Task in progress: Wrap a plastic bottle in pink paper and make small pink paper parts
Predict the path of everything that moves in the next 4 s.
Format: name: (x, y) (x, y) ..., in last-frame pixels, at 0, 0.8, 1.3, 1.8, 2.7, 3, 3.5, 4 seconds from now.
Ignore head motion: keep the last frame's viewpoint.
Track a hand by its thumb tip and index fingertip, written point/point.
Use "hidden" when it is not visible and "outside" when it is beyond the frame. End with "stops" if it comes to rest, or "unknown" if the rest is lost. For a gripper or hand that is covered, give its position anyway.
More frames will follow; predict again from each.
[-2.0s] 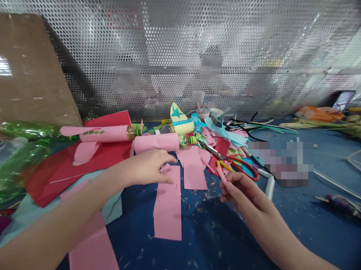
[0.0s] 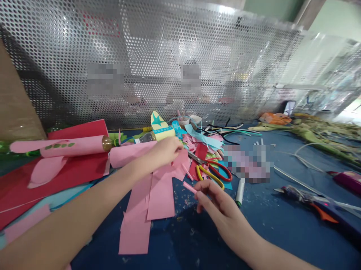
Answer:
narrow folded pink paper strip: (191, 188) (183, 199) (188, 198) (188, 197) (196, 201) (199, 207) (193, 210) (193, 204)
pink paper piece with rounded end: (180, 165) (182, 177) (188, 174) (192, 172) (186, 184) stops
left hand: (177, 153)/(181, 154) (185, 189)/(186, 191) (183, 191)/(190, 184) (189, 196)/(189, 178) (180, 199)/(186, 189) (186, 203)/(189, 207) (188, 207)/(193, 213) (181, 204)/(192, 203)
right hand: (196, 190)/(193, 193) (193, 197)/(193, 200) (195, 195)/(193, 196) (196, 194)/(196, 198) (197, 200)/(199, 204) (195, 208)/(196, 208) (197, 210)/(194, 214) (199, 205)/(199, 209)

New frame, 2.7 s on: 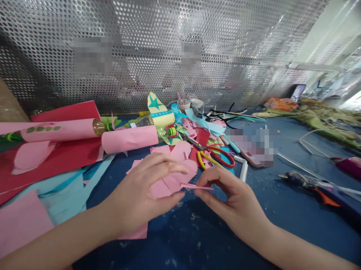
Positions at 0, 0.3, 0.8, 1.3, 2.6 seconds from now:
narrow folded pink paper strip: (196, 187) (201, 194) (194, 198) (194, 191) (187, 192)
left hand: (179, 186)/(186, 175) (186, 190)/(189, 195) (188, 195)/(194, 201) (181, 192)/(194, 190) (181, 181)/(180, 186)
right hand: (197, 187)/(200, 191) (196, 195)/(197, 195) (198, 198)/(195, 202) (200, 193)/(201, 197) (194, 193)/(192, 197)

